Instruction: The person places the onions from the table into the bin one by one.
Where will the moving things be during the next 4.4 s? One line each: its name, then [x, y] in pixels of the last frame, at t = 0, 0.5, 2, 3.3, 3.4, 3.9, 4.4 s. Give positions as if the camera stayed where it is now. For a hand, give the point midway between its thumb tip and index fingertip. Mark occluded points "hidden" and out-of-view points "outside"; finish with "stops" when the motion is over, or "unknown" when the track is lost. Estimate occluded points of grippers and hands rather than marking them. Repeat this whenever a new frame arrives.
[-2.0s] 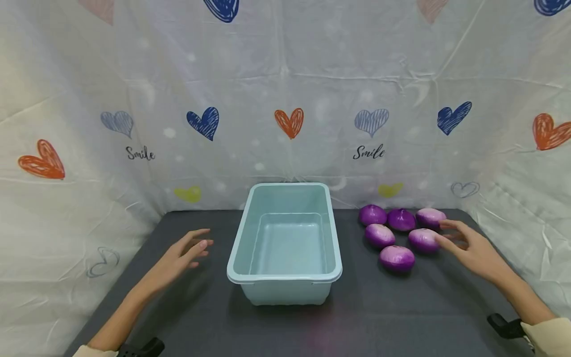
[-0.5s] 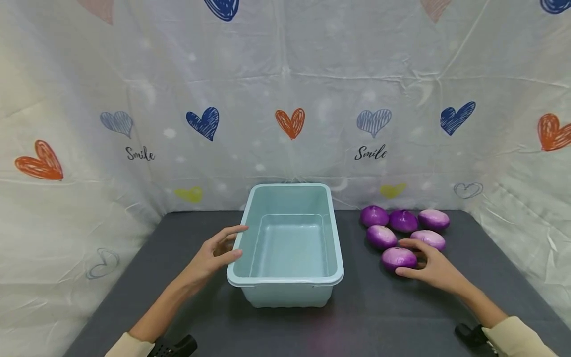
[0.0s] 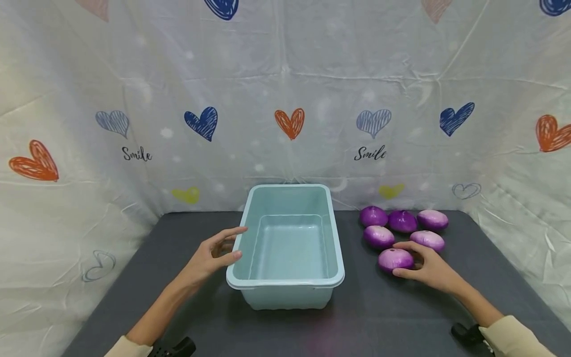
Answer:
purple onion: [395, 260] [401, 248] [360, 206] [285, 274] stops
right hand: [373, 256] [381, 244] [343, 203] [317, 201] [323, 201] [351, 204] [380, 208]

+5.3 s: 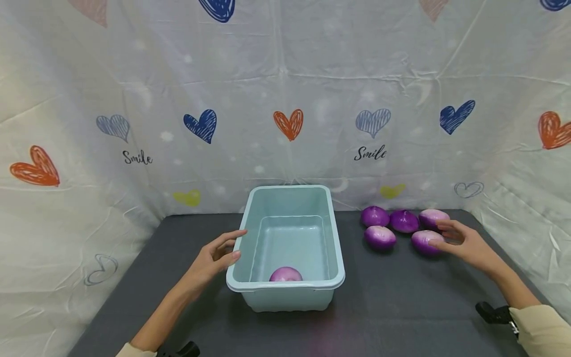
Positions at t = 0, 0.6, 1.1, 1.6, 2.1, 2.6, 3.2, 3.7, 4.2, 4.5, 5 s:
purple onion: [427, 242] [428, 242] [429, 242] [428, 242] [424, 239] [411, 235] [392, 227] [375, 221] [358, 211] [343, 205] [319, 205]
right hand: [413, 230] [409, 233] [407, 235] [407, 236] [405, 233] [395, 230] [379, 223] [364, 215] [349, 205] [337, 201] [314, 201]

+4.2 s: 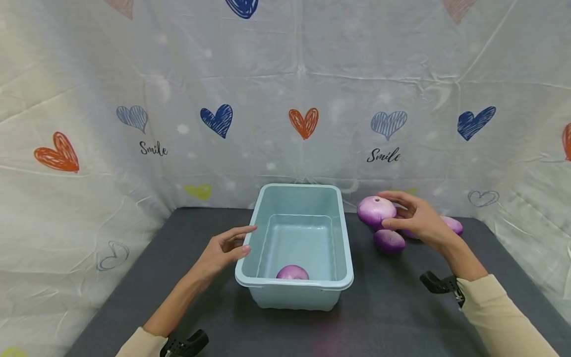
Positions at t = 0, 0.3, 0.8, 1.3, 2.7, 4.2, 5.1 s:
purple onion: [377, 211] [362, 204] [340, 201] [292, 226] stops
purple onion: [389, 241] [389, 241] [389, 241] [389, 241] [389, 241] [387, 241] [398, 232]
right hand: [361, 207] [348, 202] [325, 201] [331, 200] [380, 228] [370, 235] [380, 229]

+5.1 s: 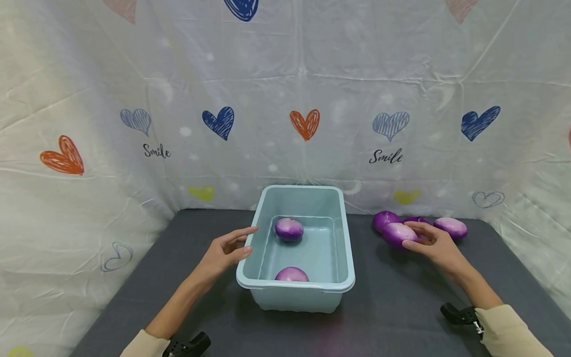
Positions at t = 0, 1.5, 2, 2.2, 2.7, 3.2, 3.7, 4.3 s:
purple onion: [400, 234] [368, 210] [351, 202] [343, 201] [326, 207] [293, 252] stops
right hand: [383, 231] [354, 206] [338, 198] [331, 198] [317, 204] [326, 204] [355, 207] [398, 214]

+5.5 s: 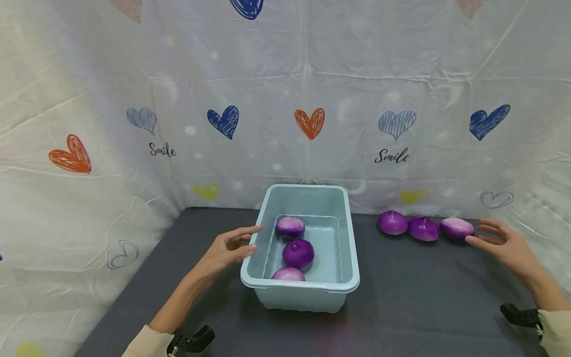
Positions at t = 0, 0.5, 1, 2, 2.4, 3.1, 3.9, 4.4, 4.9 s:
purple onion: [457, 229] [457, 229] [457, 229] [458, 226] [455, 223] [431, 221] [386, 210] [363, 199] [342, 193]
right hand: [450, 226] [449, 222] [439, 222] [437, 221] [435, 217] [413, 215] [368, 205] [346, 195] [327, 190]

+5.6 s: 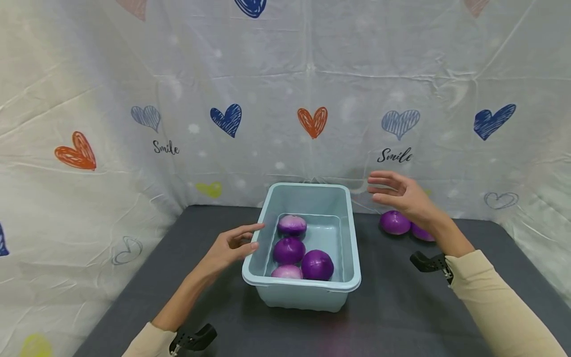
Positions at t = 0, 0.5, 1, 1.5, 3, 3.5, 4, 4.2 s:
purple onion: [421, 233] [421, 233] [421, 233] [421, 233] [429, 230] [437, 227] [431, 224] [424, 222]
right hand: [352, 185] [381, 195] [409, 206] [424, 216] [408, 224] [418, 222] [413, 219] [406, 218]

